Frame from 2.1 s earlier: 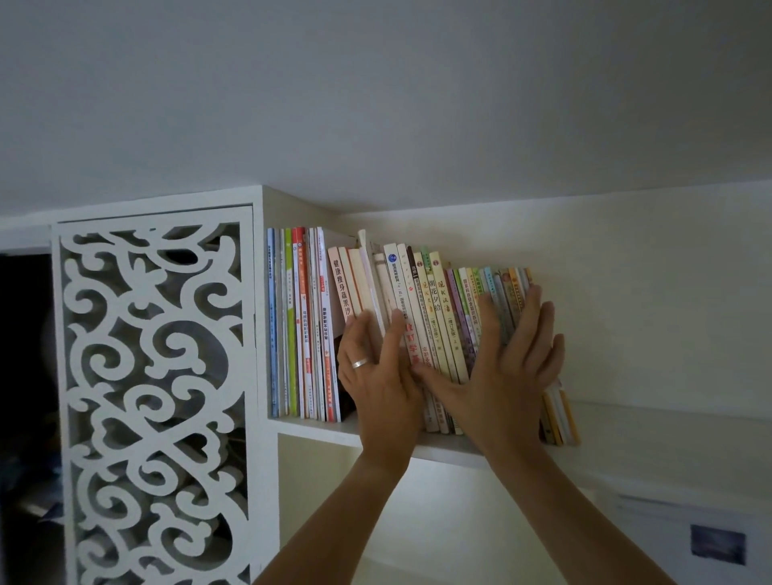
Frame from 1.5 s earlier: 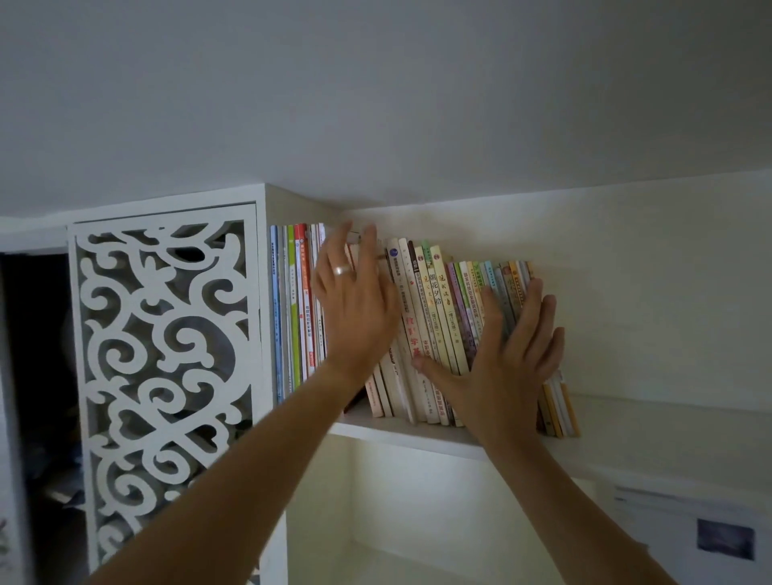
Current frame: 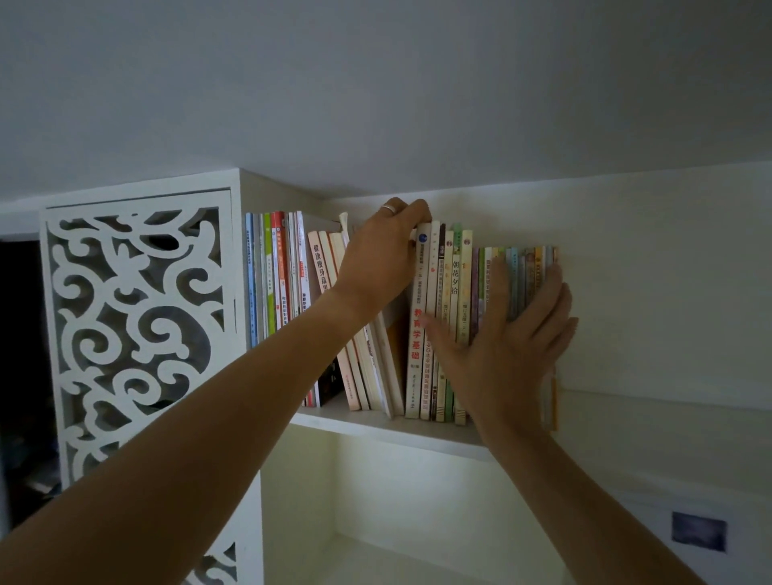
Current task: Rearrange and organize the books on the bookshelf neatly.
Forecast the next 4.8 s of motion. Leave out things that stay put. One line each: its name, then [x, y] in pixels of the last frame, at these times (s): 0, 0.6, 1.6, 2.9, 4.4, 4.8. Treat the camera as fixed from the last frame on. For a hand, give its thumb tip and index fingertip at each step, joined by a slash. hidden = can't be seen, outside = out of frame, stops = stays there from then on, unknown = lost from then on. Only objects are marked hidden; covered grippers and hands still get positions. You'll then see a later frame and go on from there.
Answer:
white magazine with green cover picture: [379, 338] [379, 338] [382, 313] [385, 326] [366, 311] [363, 312]
left hand: [422, 233]/[423, 232] [402, 259]/[408, 219] [401, 224]/[388, 244] [400, 316]/[397, 323] [381, 336]/[355, 319] [380, 341]/[375, 351]
right hand: [431, 310]/[513, 262] [410, 321]/[490, 270] [413, 323]/[485, 272] [411, 324]/[483, 271] [398, 337]/[466, 275] [395, 341]/[465, 276]

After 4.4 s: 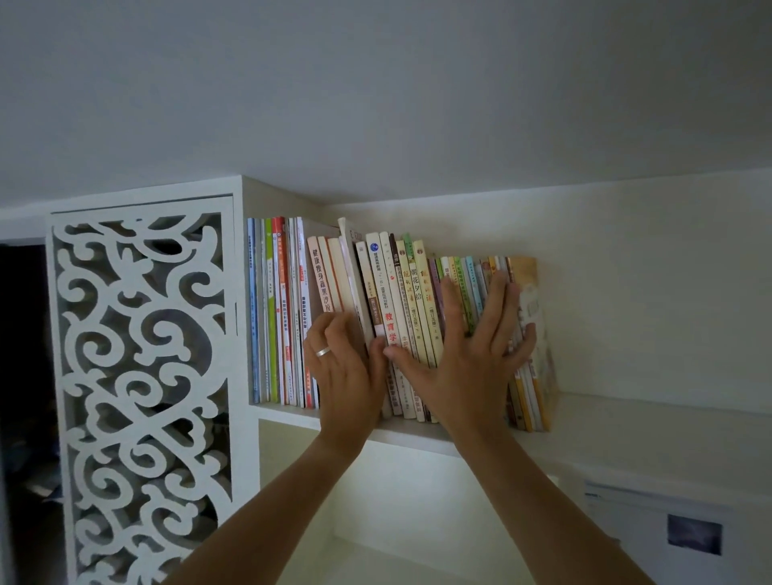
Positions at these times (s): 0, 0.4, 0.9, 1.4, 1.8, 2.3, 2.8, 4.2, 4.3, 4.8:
white magazine with green cover picture: [363, 314] [362, 315] [357, 316] [336, 318] [292, 348] [339, 306] [310, 251] [202, 303] [201, 307] [214, 311]
left hand: [378, 338]/[353, 322] [377, 343]/[372, 353] [366, 332]/[367, 344] [332, 332]/[328, 304] [262, 316]/[274, 304] [272, 308]/[308, 319] [344, 389]/[326, 346] [157, 386]/[158, 313] [154, 385]/[160, 316] [161, 377]/[167, 314]
right hand: [394, 339]/[461, 279] [392, 343]/[460, 280] [392, 344]/[457, 281] [392, 347]/[457, 283] [376, 369]/[411, 307] [329, 383]/[341, 344] [268, 328]/[308, 313] [254, 341]/[336, 285] [252, 338]/[337, 285] [271, 337]/[341, 286]

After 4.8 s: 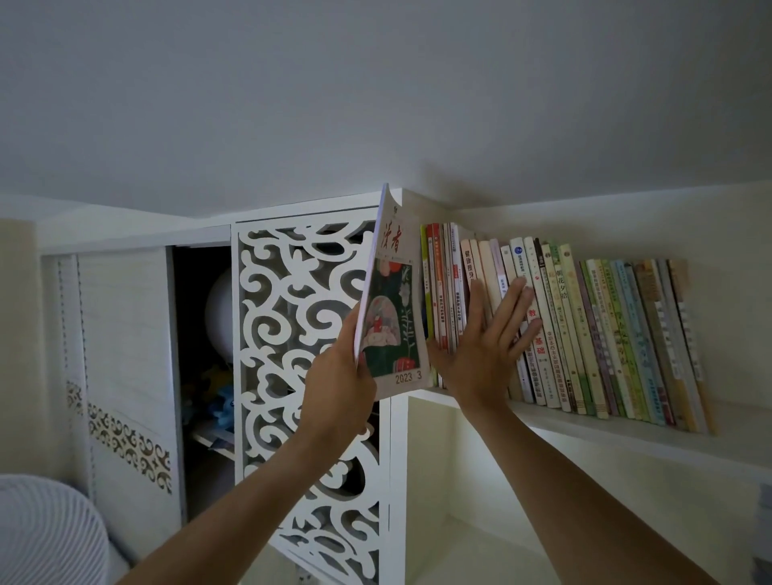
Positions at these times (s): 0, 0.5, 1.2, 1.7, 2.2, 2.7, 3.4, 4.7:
white magazine with green cover picture: [393, 302] [396, 303] [409, 319] [411, 339] [414, 343] [416, 351] [426, 339] [420, 290]
left hand: [364, 352]/[367, 302] [362, 350]/[363, 298] [366, 363]/[374, 311] [363, 381]/[376, 322] [373, 377]/[386, 324] [372, 386]/[387, 350] [382, 362]/[398, 328] [420, 310]/[417, 314]
right hand: [427, 326]/[490, 284] [427, 335]/[446, 295] [440, 333]/[441, 306] [441, 334]/[443, 310] stops

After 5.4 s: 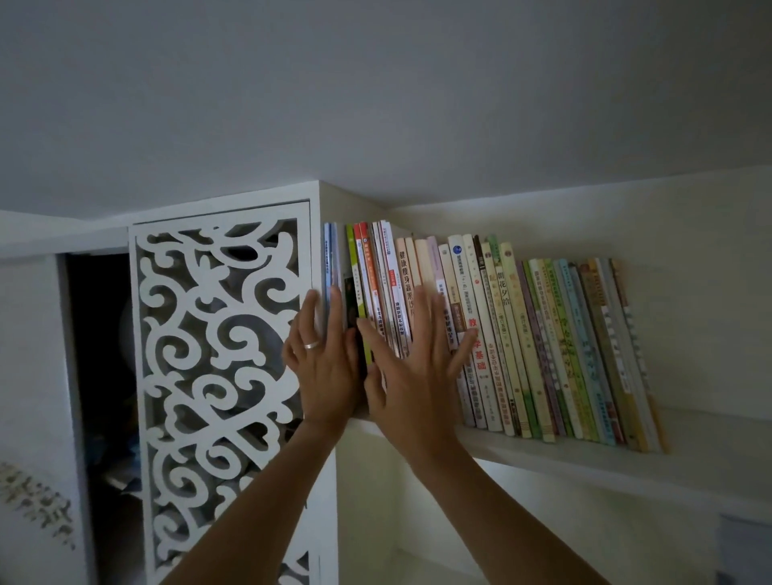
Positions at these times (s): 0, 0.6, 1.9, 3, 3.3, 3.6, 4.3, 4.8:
white magazine with green cover picture: [338, 302] [341, 356] stops
orange and black book: [415, 271] [415, 271] [415, 271] [415, 271] [415, 271] [415, 271] [417, 328] [418, 321]
left hand: [355, 334]/[331, 293] [347, 339]/[341, 330] [360, 246]/[348, 212] [376, 225]/[378, 223] [376, 227]/[385, 218] [401, 240]/[395, 239] [408, 266]/[406, 240] [413, 248]/[407, 245]
right hand: [373, 358]/[373, 315] [533, 333]/[568, 295] [538, 336]/[565, 304] [535, 337]/[561, 306] [523, 339]/[561, 307] [517, 333]/[586, 297] [547, 333]/[605, 293] [545, 332]/[600, 293]

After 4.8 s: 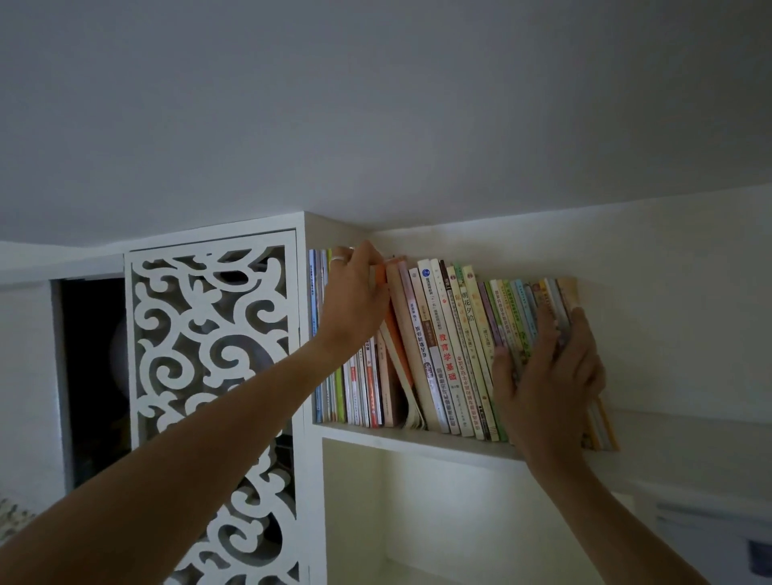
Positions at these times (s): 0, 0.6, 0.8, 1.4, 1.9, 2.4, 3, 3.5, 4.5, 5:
orange and black book: [393, 338] [379, 341] [377, 344] [394, 356] [376, 305] [379, 315] [359, 293] [343, 346] [324, 418] [355, 389]
left hand: [389, 272]/[383, 269] [378, 324]/[359, 296] [385, 294]/[384, 297] [369, 271]/[389, 313] [366, 301]/[374, 270] [369, 318]/[330, 270] [373, 366]/[396, 317] [344, 332]/[335, 334] [305, 363]/[309, 368] [339, 339]/[341, 342]
right hand: [508, 344]/[554, 308] [492, 358]/[513, 317] [406, 429]/[409, 375] [384, 400]/[389, 376] [372, 342]/[390, 356] [385, 376]/[396, 374] [378, 384]/[394, 384] [387, 378]/[432, 357] [399, 376]/[466, 317] [417, 373]/[466, 319]

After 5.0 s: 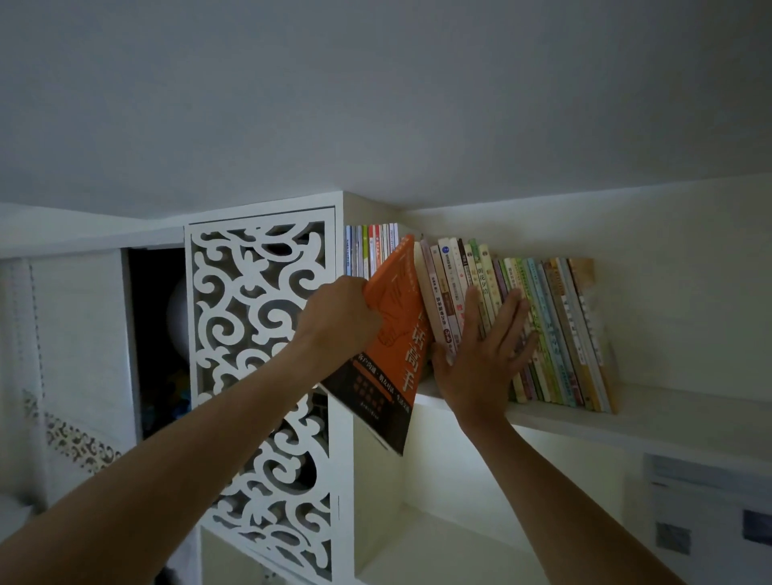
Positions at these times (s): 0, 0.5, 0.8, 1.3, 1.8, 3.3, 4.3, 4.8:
orange and black book: [384, 344] [415, 303] [428, 290] [426, 280] [412, 274] stops
cream and green book: [428, 296] [428, 296] [428, 296] [428, 296] [428, 296] [426, 306] [370, 329] [419, 344]
left hand: [372, 302]/[373, 304] [380, 283]/[385, 284] [420, 308]/[403, 294] [428, 314]/[409, 280] [418, 316]/[408, 286] [438, 331]/[420, 325] [399, 335]/[378, 309] [387, 316]/[372, 306]
right hand: [438, 338]/[485, 291] [443, 336]/[486, 293] [457, 337]/[487, 293] [463, 322]/[487, 287] [442, 346]/[491, 283] [440, 340]/[488, 283] [385, 285]/[381, 291] [452, 294]/[446, 282]

